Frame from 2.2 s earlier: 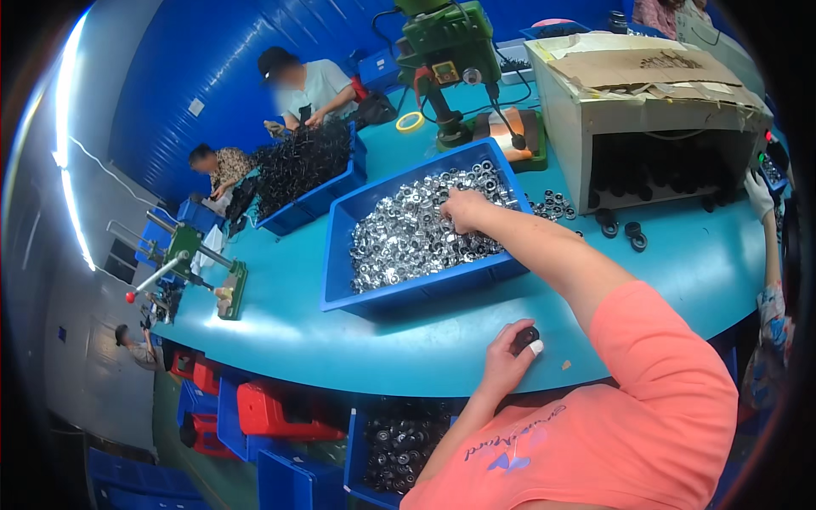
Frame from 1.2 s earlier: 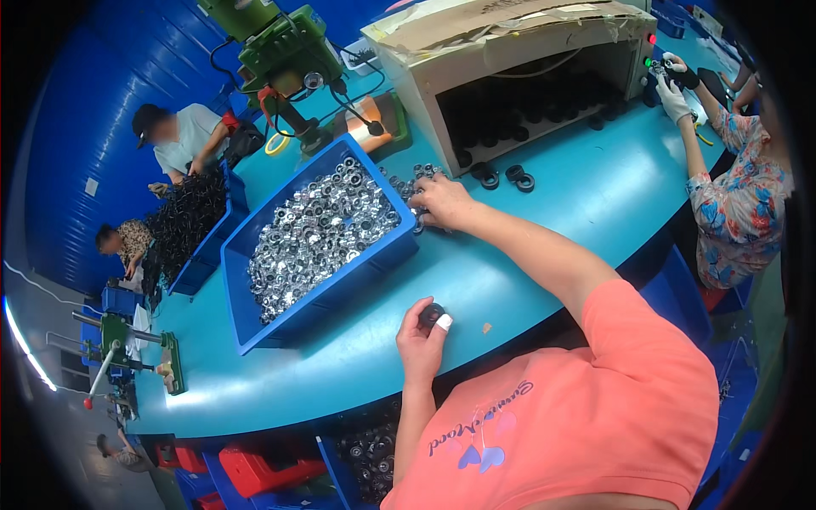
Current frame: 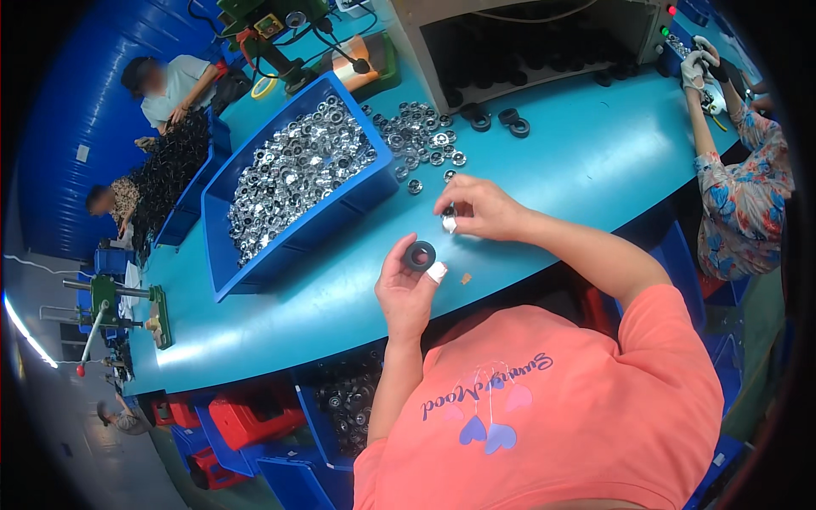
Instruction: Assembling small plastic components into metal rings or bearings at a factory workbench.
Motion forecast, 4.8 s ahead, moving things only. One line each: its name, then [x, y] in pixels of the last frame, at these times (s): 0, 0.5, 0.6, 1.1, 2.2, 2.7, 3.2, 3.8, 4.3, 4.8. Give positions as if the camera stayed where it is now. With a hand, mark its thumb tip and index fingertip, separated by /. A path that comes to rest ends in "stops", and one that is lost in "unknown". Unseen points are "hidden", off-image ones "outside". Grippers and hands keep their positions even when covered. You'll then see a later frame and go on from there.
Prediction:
chrome wheel hub: [449, 212] [446, 249] [444, 250] [456, 238] [454, 250] [451, 251] [444, 253] [441, 247] [434, 254] [433, 256]
left hand: [441, 266]/[412, 236] [439, 267]/[423, 239] [426, 272]/[425, 240] [428, 283]/[429, 243] [423, 273]/[411, 241] [435, 269]/[429, 239] [413, 262]/[428, 242] [400, 262]/[430, 248] [406, 261]/[433, 250] [409, 262]/[430, 245]
right hand: [451, 227]/[439, 214] [445, 267]/[434, 256] [446, 265]/[434, 252] [461, 255]/[448, 234] [457, 265]/[446, 249] [454, 268]/[444, 250] [449, 268]/[438, 249] [449, 254]/[440, 244] [451, 265]/[443, 257] [449, 269]/[444, 262]

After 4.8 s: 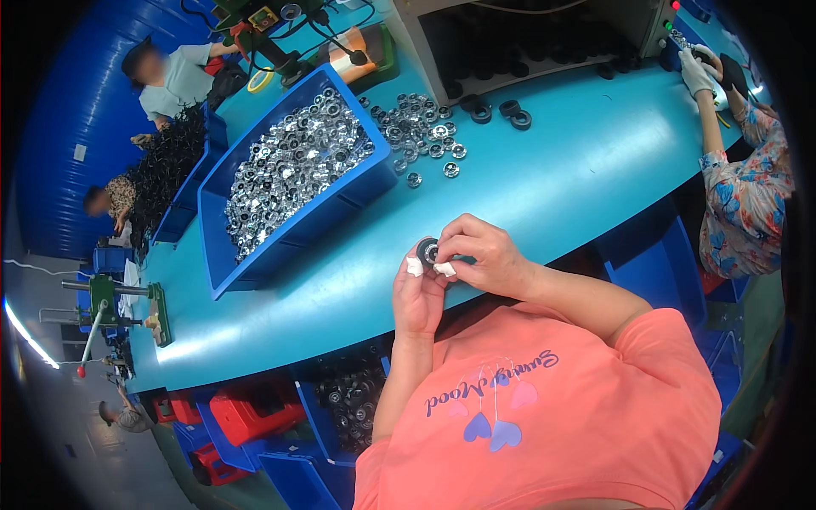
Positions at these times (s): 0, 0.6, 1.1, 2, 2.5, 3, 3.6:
left hand: [408, 258]/[429, 240] [417, 258]/[432, 245] [421, 256]/[435, 246] [423, 257]/[421, 241] [441, 262]/[439, 262] [434, 263]/[436, 260] [437, 258]/[438, 251]
right hand: [449, 265]/[444, 258] [449, 269]/[438, 242] [441, 269]/[434, 240] [446, 248]/[439, 238] [444, 254]/[442, 258] stops

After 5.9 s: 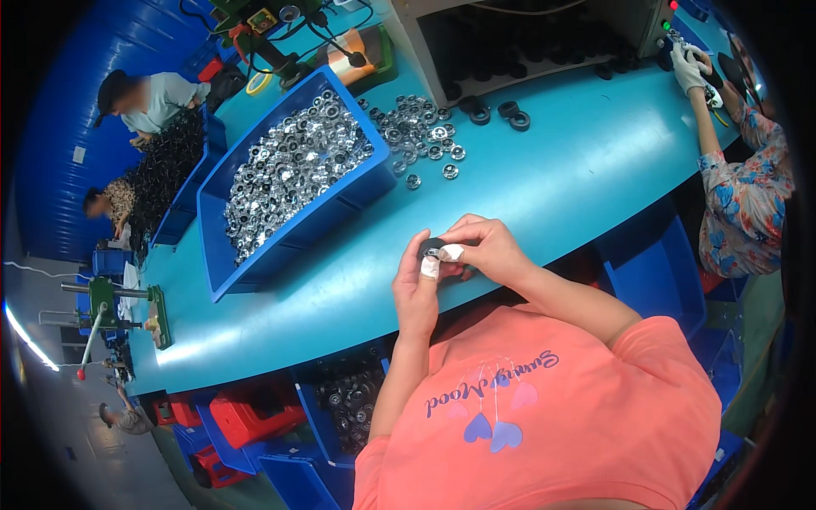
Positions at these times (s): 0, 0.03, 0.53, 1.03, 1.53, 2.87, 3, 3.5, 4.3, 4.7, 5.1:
black rubber tire: [432, 250] [432, 251] [431, 250] [427, 248] [428, 246] [443, 253] [436, 251] [357, 312] [413, 298] hidden hidden
chrome wheel hub: [433, 252] [433, 253] [431, 250] [430, 248] [428, 245] [434, 252] [435, 253] [357, 312] [413, 298] hidden hidden
black rubber tire: [519, 121] [519, 121] [519, 121] [519, 121] [519, 121] [519, 121] [519, 121] [519, 121] [519, 121] [519, 121] [499, 154]
left hand: [435, 257]/[428, 236] [434, 256]/[428, 235] [429, 248]/[425, 231] [426, 246]/[425, 230] [443, 259]/[421, 227] [444, 259]/[429, 233] [446, 259]/[427, 235] [378, 311]/[353, 293] [423, 309]/[398, 286] [352, 396]/[333, 381] [454, 261]/[448, 240]
right hand: [444, 252]/[434, 242] [444, 252]/[434, 242] [444, 251]/[433, 244] [439, 245]/[433, 244] [443, 241]/[432, 237] [450, 252]/[438, 239] [451, 249]/[437, 238] [474, 206]/[461, 196] [451, 256]/[436, 248] [529, 136]/[530, 110] [503, 172]/[507, 139]

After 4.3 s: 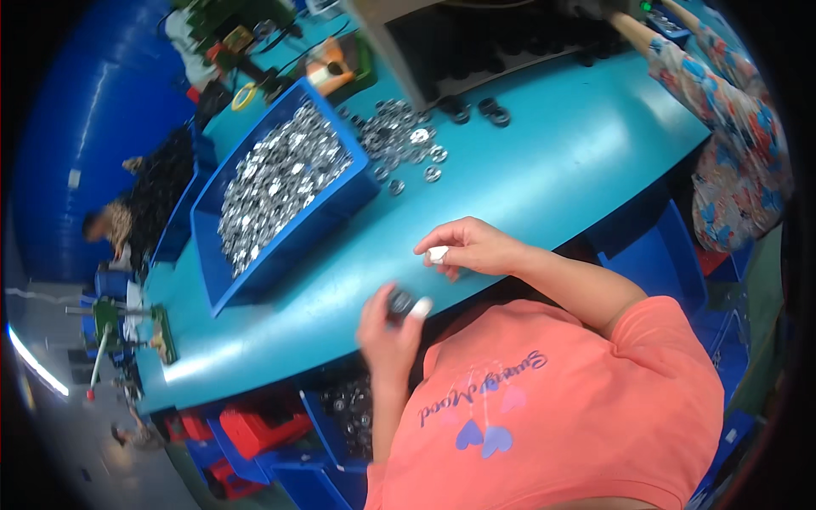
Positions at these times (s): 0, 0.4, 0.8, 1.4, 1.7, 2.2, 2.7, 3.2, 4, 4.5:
black rubber tire: [500, 117] [500, 117] [477, 153] [420, 246] [419, 247] [412, 256] [411, 259] [413, 259] [406, 259] [406, 259]
chrome wheel hub: [432, 173] [432, 173] [432, 173] [432, 173] [431, 178] [437, 191] [435, 205] [440, 232] stops
left hand: [413, 313]/[387, 293] [353, 402]/[334, 388] [439, 264]/[432, 244] [417, 260]/[422, 248] [417, 260]/[422, 249] [433, 261]/[411, 264] [430, 262]/[410, 266] [431, 264]/[395, 250] stops
right hand: [435, 260]/[421, 252] [507, 132]/[508, 106] [482, 171]/[484, 137] [448, 183]/[432, 165] [444, 189]/[431, 172] [443, 203]/[431, 188] [442, 219]/[428, 206] [449, 246]/[431, 234] stops

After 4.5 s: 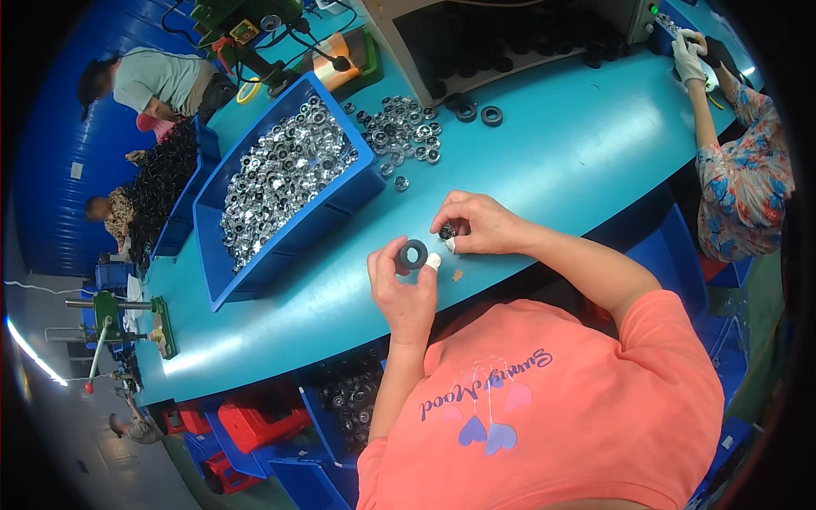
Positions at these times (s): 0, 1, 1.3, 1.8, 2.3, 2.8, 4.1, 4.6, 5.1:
black rubber tire: [412, 255] [415, 248] [416, 249] [417, 249] [420, 247] [423, 247] [416, 254] [414, 251] [427, 239]
chrome wheel hub: [446, 232] [435, 238] [437, 240] [440, 240] [440, 241] [432, 247] [416, 257] [421, 248] [425, 240]
left hand: [430, 262]/[406, 242] [408, 262]/[410, 233] [409, 263]/[409, 241] [412, 263]/[408, 240] [417, 261]/[410, 242] [420, 260]/[412, 240] [420, 254]/[410, 243] [410, 250]/[407, 233] [434, 252]/[412, 223]
right hand: [455, 246]/[437, 234] [445, 256]/[429, 232] [443, 257]/[428, 235] [444, 259]/[439, 233] [442, 253]/[433, 232] [443, 255]/[436, 240] [432, 263]/[419, 249] [428, 257]/[415, 239] [438, 239]/[423, 228]

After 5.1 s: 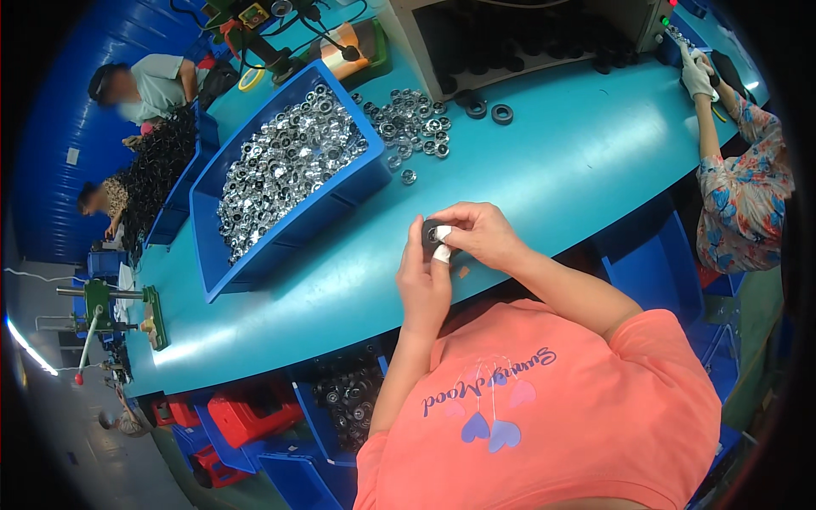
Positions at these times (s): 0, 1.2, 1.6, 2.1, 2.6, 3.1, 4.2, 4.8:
black rubber tire: [502, 113] [504, 117] [437, 240] [421, 258] [417, 259] [420, 259] [424, 268] [419, 268]
chrome wheel hub: hidden hidden hidden hidden [448, 161] [435, 249] [425, 272] [420, 270]
left hand: [440, 248]/[419, 218] [367, 372]/[351, 351] [412, 249]/[433, 223] [397, 265]/[420, 234] [391, 265]/[416, 235] [400, 268]/[415, 238] [421, 272]/[419, 252] [422, 272]/[412, 250]
right hand: [445, 235]/[429, 223] [502, 131]/[505, 109] [450, 252]/[435, 218] [445, 171]/[432, 150] [450, 177]/[440, 159] [445, 266]/[434, 243] [438, 274]/[423, 255] [432, 265]/[427, 259]

